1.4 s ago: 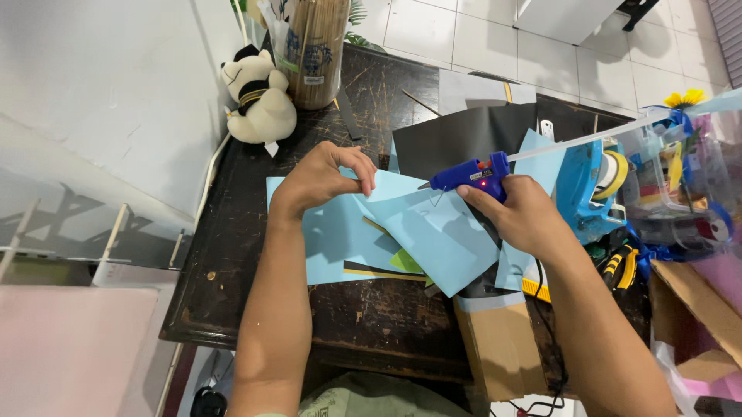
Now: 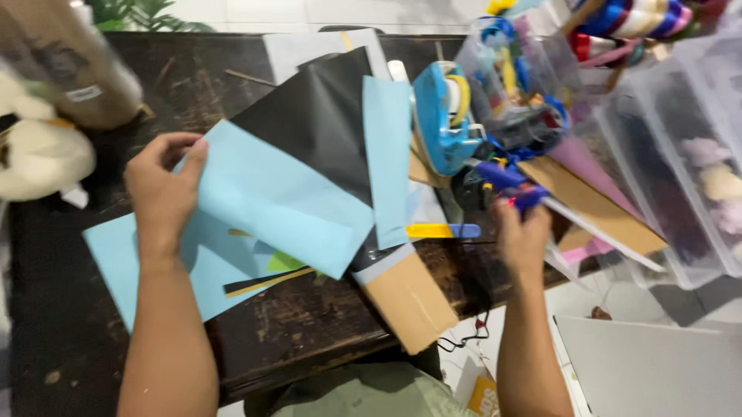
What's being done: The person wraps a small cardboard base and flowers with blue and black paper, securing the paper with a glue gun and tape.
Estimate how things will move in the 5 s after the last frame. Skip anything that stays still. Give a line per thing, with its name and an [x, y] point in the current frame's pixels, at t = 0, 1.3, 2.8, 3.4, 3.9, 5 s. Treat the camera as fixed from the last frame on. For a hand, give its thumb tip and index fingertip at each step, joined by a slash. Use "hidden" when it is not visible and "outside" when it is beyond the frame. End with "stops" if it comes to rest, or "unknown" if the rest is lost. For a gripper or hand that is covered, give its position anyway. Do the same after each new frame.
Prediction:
blue hot glue gun: [510, 185] [504, 221] stops
paper-wrapped flower bouquet with cardboard base: [325, 197] [335, 198] [326, 194] [326, 191] [318, 184] [308, 171]
left hand: [202, 150]/[204, 147] [214, 150]/[207, 143] [232, 169]/[218, 175] [227, 175]/[222, 165] [219, 166]/[222, 167] [227, 184]/[224, 173]
right hand: [504, 209]/[503, 209] [381, 320]/[421, 278] [332, 274]/[348, 256] [339, 270]/[344, 252] [304, 253]/[292, 215] [255, 236]/[246, 189]

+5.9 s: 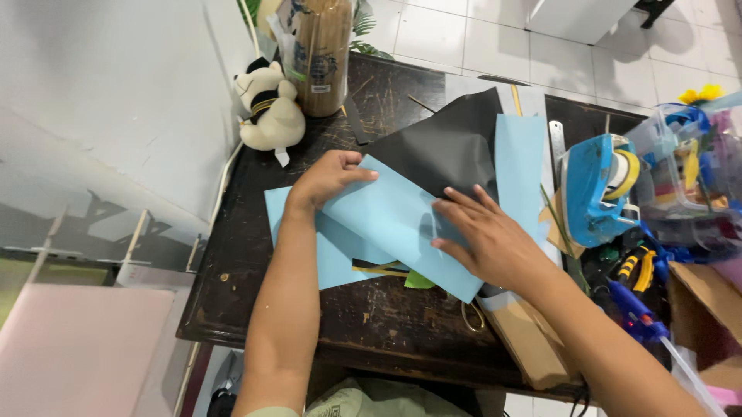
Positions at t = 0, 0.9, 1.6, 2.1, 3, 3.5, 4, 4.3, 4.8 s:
blue hot glue gun: [636, 315] [636, 315] [637, 314] [686, 314] [609, 330] stops
paper-wrapped flower bouquet with cardboard base: [446, 203] [462, 219] [458, 224] [461, 222] [453, 213] [461, 216] [466, 218] [462, 215] [461, 215]
piece of clear tape: hidden hidden hidden hidden hidden hidden [636, 211] [620, 229] [590, 200]
left hand: [381, 181]/[379, 174] [371, 169]/[366, 166] [377, 174]/[376, 172] [377, 168]/[371, 164] [373, 171]/[373, 138] [386, 171]/[377, 172] [382, 176]/[374, 176] [378, 178]/[376, 170] [383, 160]/[372, 168]
right hand: [435, 251]/[432, 212] [552, 316]/[550, 302] [619, 328]/[635, 334] [677, 323]/[690, 334] [605, 399]/outside [648, 209]/[644, 221] [636, 211]/[640, 214] [617, 233]/[623, 234] [594, 199]/[595, 197]

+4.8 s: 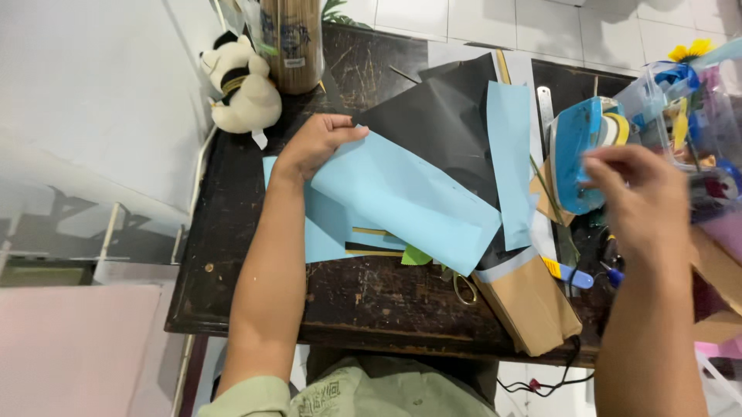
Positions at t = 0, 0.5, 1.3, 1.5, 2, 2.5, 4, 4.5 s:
paper-wrapped flower bouquet with cardboard base: [452, 191] [439, 194] [434, 191] [434, 191] [434, 194] [431, 199] [446, 185] [452, 186]
piece of clear tape: [583, 168] [380, 117] [365, 120] [364, 122] [365, 125] [366, 122] hidden hidden
left hand: [369, 137]/[358, 147] [368, 135]/[352, 144] [365, 132]/[368, 133] [365, 131]/[370, 133] [364, 130]/[368, 131] [362, 132]/[348, 147] [357, 128]/[361, 129] [358, 102]/[357, 99]
right hand: [587, 167]/[588, 165] [387, 131]/[381, 92] [385, 137]/[376, 120] [381, 140]/[374, 122] [378, 141]/[380, 124] [377, 135]/[400, 121] [468, 170]/[453, 157] [489, 306]/[524, 253]

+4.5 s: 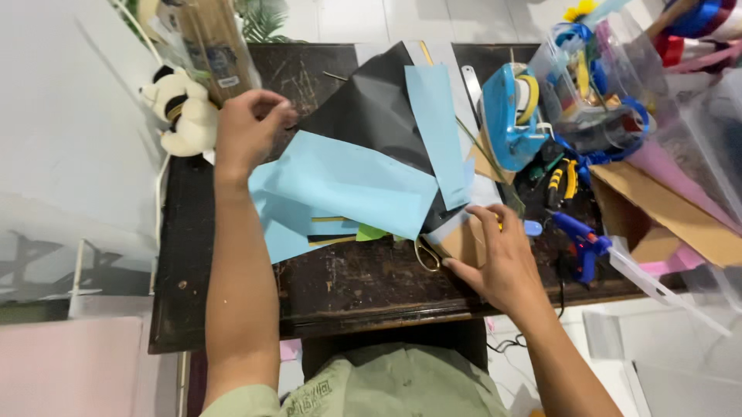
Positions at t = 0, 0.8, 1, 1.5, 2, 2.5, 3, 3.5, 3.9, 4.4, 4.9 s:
paper-wrapped flower bouquet with cardboard base: [394, 168] [395, 104] [395, 122] [397, 141] [405, 137] [395, 151] [387, 151] [382, 148] [387, 151] [389, 154] [411, 130]
left hand: [292, 110]/[291, 108] [413, 207]/[330, 163] [400, 212]/[330, 162] [401, 217]/[337, 160] [406, 214]/[342, 163] [386, 218]/[341, 174] [408, 216]/[405, 217] [397, 204]/[394, 205] [390, 219]/[381, 210] [384, 216]/[353, 189] [424, 195]/[366, 172]
right hand: [451, 270]/[470, 213] [425, 219]/[442, 188] [419, 213]/[428, 196] [420, 215]/[419, 211] [413, 215]/[411, 210] [422, 213]/[421, 215] [416, 214]/[415, 212] [435, 220]/[433, 219] [421, 231]/[417, 228] [410, 228]/[405, 214] [429, 215]/[432, 184]

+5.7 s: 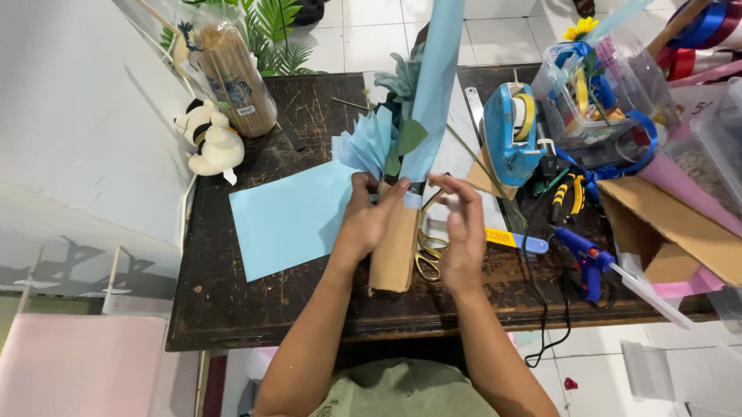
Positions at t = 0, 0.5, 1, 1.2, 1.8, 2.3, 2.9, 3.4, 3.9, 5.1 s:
paper-wrapped flower bouquet with cardboard base: [400, 145] [395, 156] [403, 160] [402, 158] [390, 155] [387, 146] [405, 144] [410, 147] [391, 154] [370, 152]
left hand: [407, 186]/[378, 191] [394, 193]/[374, 199] [404, 202]/[384, 207] [405, 202]/[386, 209] [390, 197]/[370, 206] [393, 202]/[353, 198] [415, 219]/[370, 201] [418, 220]/[374, 203] [398, 222]/[358, 204] [382, 224]/[337, 215]
right hand: [458, 219]/[446, 183] [463, 206]/[469, 202] [448, 212]/[451, 204] [442, 219]/[446, 209] [433, 237]/[437, 226] [443, 227]/[440, 227] [426, 211]/[428, 205] [427, 215]/[437, 215] [420, 223]/[418, 228] [393, 225]/[390, 224]

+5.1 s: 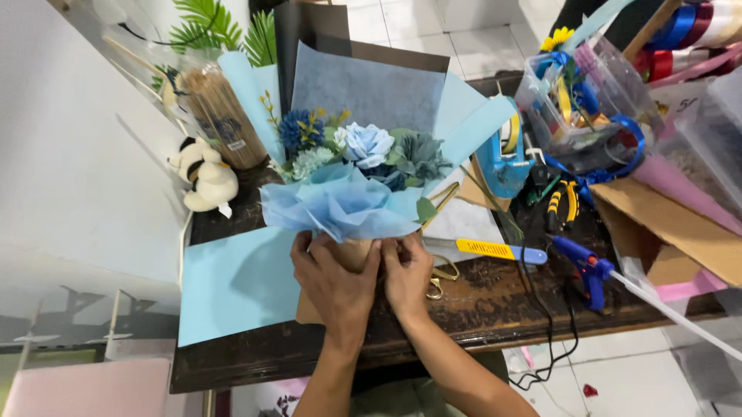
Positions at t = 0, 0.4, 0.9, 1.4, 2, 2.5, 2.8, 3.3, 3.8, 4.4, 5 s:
left hand: [377, 250]/[331, 245] [378, 254]/[330, 251] [379, 255]/[329, 252] [379, 255]/[329, 250] [379, 254]/[330, 250] [381, 253]/[332, 251] [381, 254]/[334, 253] [381, 255]/[334, 251] [379, 258]/[328, 249] [380, 249]/[345, 248] [374, 259]/[329, 254]
right hand: [389, 249]/[386, 248] [389, 249]/[386, 260] [389, 251]/[386, 261] [390, 251]/[386, 261] [391, 252]/[389, 265] [392, 253]/[388, 264] [391, 252]/[387, 262] [392, 253]/[389, 265] [394, 254]/[391, 266] [402, 245]/[402, 239] [381, 249]/[385, 246]

